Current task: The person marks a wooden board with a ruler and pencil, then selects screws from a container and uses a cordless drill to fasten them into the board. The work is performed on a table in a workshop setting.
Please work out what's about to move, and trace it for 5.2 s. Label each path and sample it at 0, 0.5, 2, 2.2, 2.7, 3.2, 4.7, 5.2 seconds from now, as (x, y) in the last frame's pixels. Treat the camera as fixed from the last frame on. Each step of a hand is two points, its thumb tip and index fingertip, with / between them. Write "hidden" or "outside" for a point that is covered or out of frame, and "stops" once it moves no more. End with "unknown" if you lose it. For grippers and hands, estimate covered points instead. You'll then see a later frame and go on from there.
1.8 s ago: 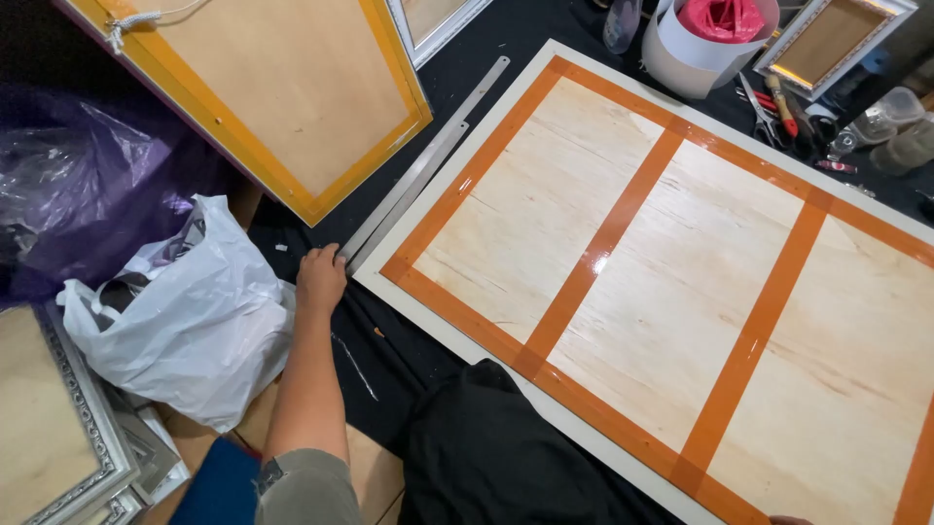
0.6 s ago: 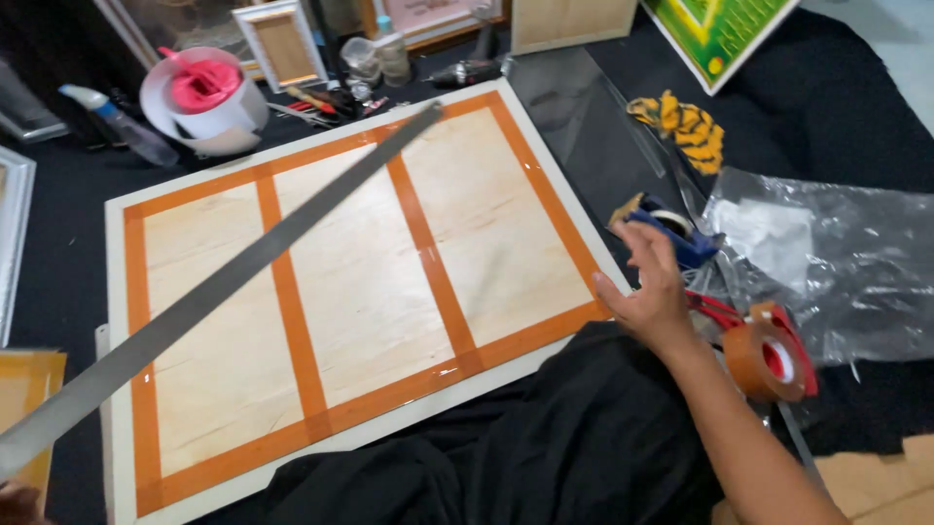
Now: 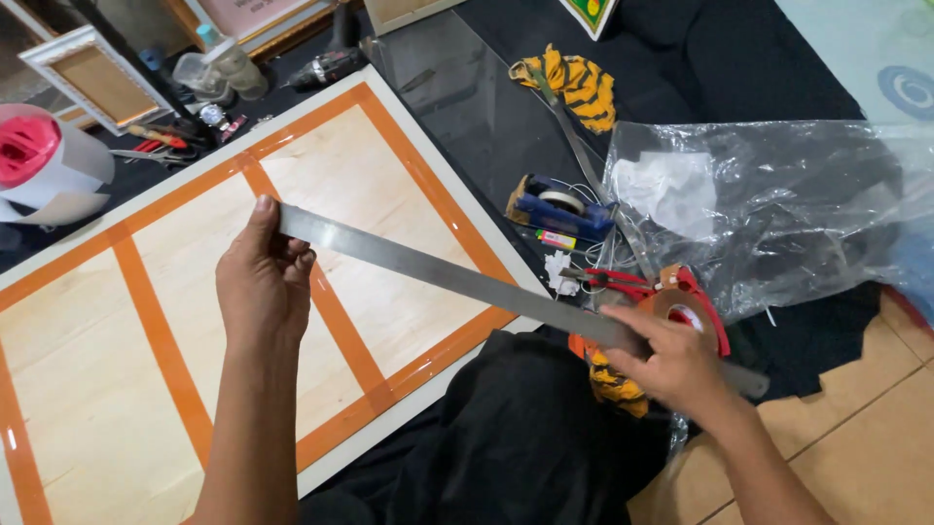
long steel ruler: (518, 299) (521, 326) (555, 341) (548, 330) (552, 328) (550, 326) (552, 338) (560, 336)
left hand: (270, 201)/(289, 219) (465, 237)/(453, 250) (523, 294)/(511, 296) (525, 302)/(502, 296) (526, 299)/(503, 269) (529, 298)/(505, 267) (529, 306)/(505, 268) (535, 307)/(511, 266)
right hand: (603, 358)/(600, 314) (540, 344)/(535, 329) (546, 354)/(551, 325) (548, 357)/(552, 327) (555, 350)/(557, 326) (552, 350)/(556, 326) (553, 353)/(554, 329) (569, 362)/(560, 337)

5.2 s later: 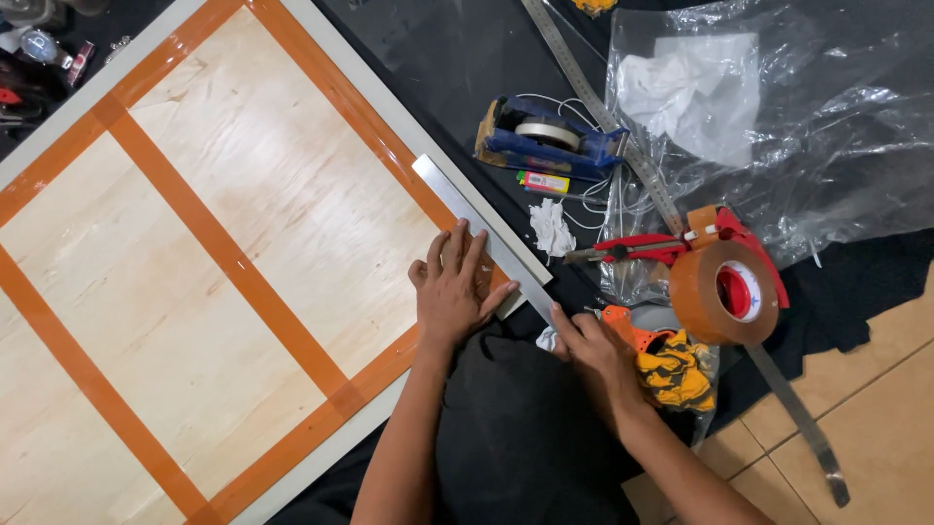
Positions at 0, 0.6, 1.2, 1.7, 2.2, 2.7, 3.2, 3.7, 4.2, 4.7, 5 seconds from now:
long steel ruler: (552, 314) (561, 324) (563, 325) (561, 323) (565, 330) (556, 333) (557, 332) (566, 328) (561, 318) (556, 318) (546, 317)
pen with blue end: hidden hidden hidden hidden hidden hidden (591, 180) (594, 266) (589, 264) (575, 265) (504, 201)
right hand: (565, 340)/(553, 308) (560, 348)/(553, 319) (560, 349)/(556, 317) (562, 351)/(557, 318) (565, 348)/(563, 322) (580, 206)/(583, 199) (579, 206)/(585, 200) (568, 274)/(570, 273) (564, 268)/(564, 267) (556, 270)/(557, 271) (480, 203)/(483, 202)

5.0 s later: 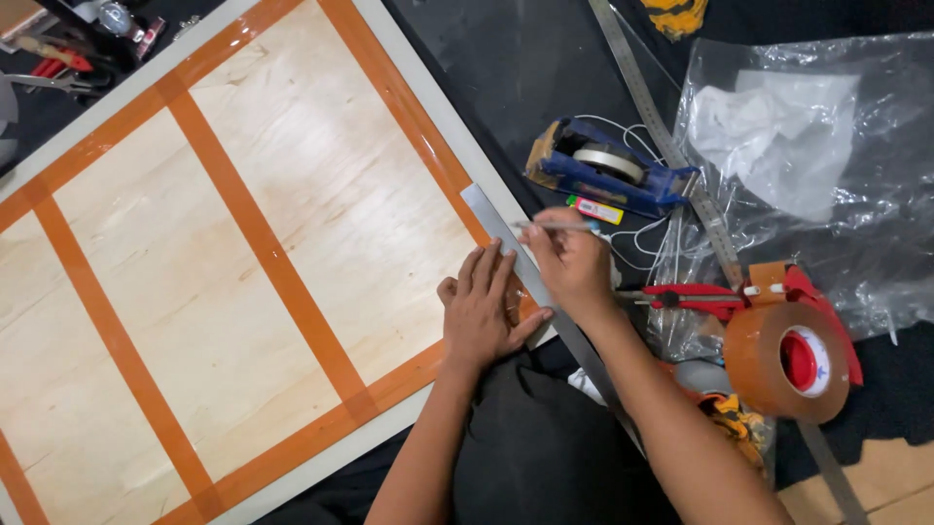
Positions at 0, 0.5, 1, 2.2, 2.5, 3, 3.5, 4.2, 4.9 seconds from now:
long steel ruler: (584, 354) (577, 356) (576, 351) (607, 346) (640, 413) outside outside outside outside
pen with blue end: (558, 226) (502, 166) (500, 163) (640, 379) (728, 514) outside outside outside outside
left hand: (555, 312)/(514, 251) (550, 314)/(511, 254) (550, 314)/(511, 254) (381, 437)/(369, 394) outside/(417, 483) outside outside outside outside
right hand: (532, 225)/(534, 224) (481, 174)/(487, 173) (482, 171)/(486, 169) (630, 404)/(638, 381) outside/(659, 482) outside outside outside outside

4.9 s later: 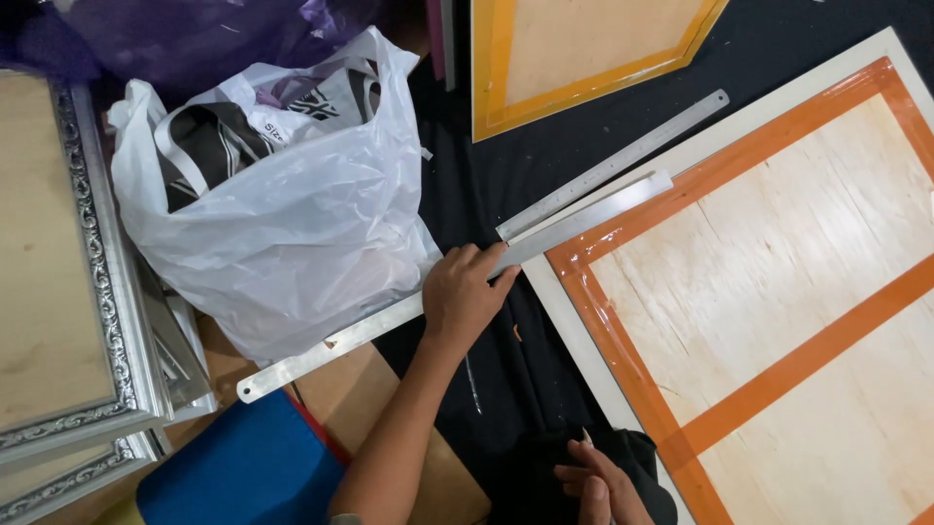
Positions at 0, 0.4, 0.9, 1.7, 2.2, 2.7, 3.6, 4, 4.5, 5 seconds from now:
long steel ruler: (460, 281) (461, 288) (455, 298) (462, 292) (457, 298) (457, 300) (443, 278) (482, 241) (568, 177) (568, 177)
pen with blue end: (588, 442) (590, 451) (596, 458) (728, 177) (723, 176) (720, 174) (758, 351) outside outside outside
left hand: (514, 267)/(503, 246) (513, 269)/(502, 249) (509, 270)/(500, 250) (520, 275)/(506, 255) (519, 276)/(505, 255) (520, 276)/(504, 256) (494, 255)/(474, 226) (557, 287)/(517, 241) outside outside
right hand: (589, 466)/(577, 444) (593, 470)/(573, 456) (617, 458)/(603, 435) (693, 176)/(685, 172) (688, 180)/(682, 177) (685, 177)/(680, 174) (733, 351)/(730, 380) outside outside outside

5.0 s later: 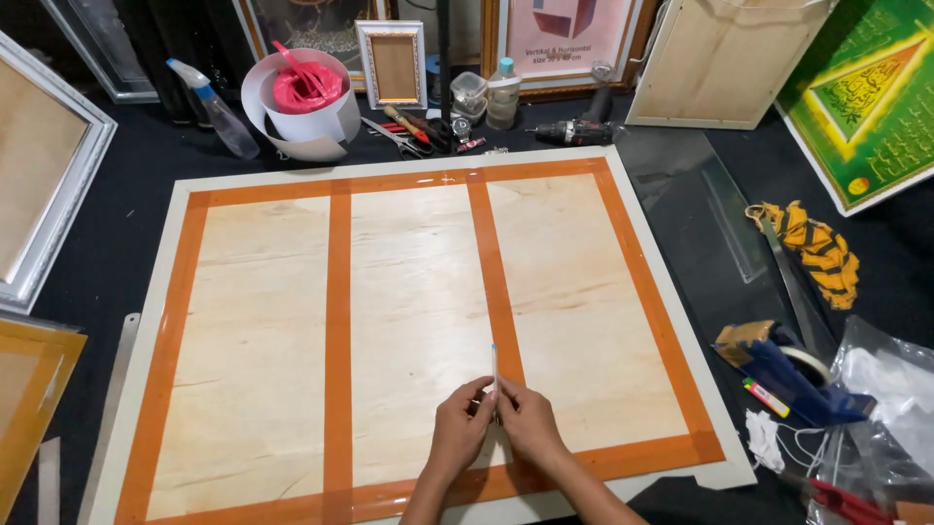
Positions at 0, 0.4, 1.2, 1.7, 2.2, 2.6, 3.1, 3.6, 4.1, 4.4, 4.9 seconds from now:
pen with blue end: (495, 379) (487, 354) stops
small clear plastic container of metal hardware: (468, 90) (468, 90) (468, 90) (468, 90) (468, 90) (470, 87) (475, 93) (474, 233) stops
left hand: (494, 396)/(495, 382) (493, 401)/(490, 366) (465, 248)/(459, 228) (445, 180)/(400, 151) (445, 180)/(399, 155) (441, 177)/(397, 149) stops
right hand: (497, 393)/(488, 379) (500, 387)/(500, 360) (470, 246)/(473, 235) (467, 211)/(471, 203) (476, 134)/(477, 124) (466, 109)/(472, 82) (477, 119)/(480, 97) (482, 217)/(487, 190) (477, 112)/(487, 126) (473, 116)/(481, 129) (495, 117)/(497, 122)

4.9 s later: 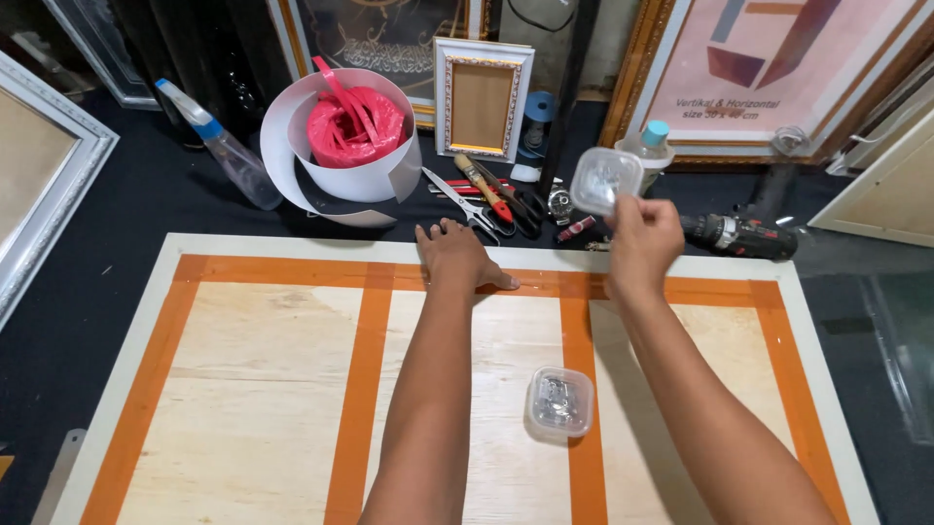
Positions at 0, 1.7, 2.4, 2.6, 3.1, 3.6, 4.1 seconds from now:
small clear plastic container of metal hardware: (560, 403) (560, 403) (592, 381) (532, 484) outside outside outside
small clear plastic container of screws: (606, 181) (598, 374) (589, 392) (577, 434) outside outside outside
black cordless drill: (741, 236) (717, 504) outside outside outside outside outside
left hand: (517, 287)/(463, 230) (521, 289)/(460, 226) (608, 431)/(580, 367) outside/(512, 480) outside outside outside
right hand: (623, 212)/(624, 218) outside/(694, 502) outside outside outside outside outside

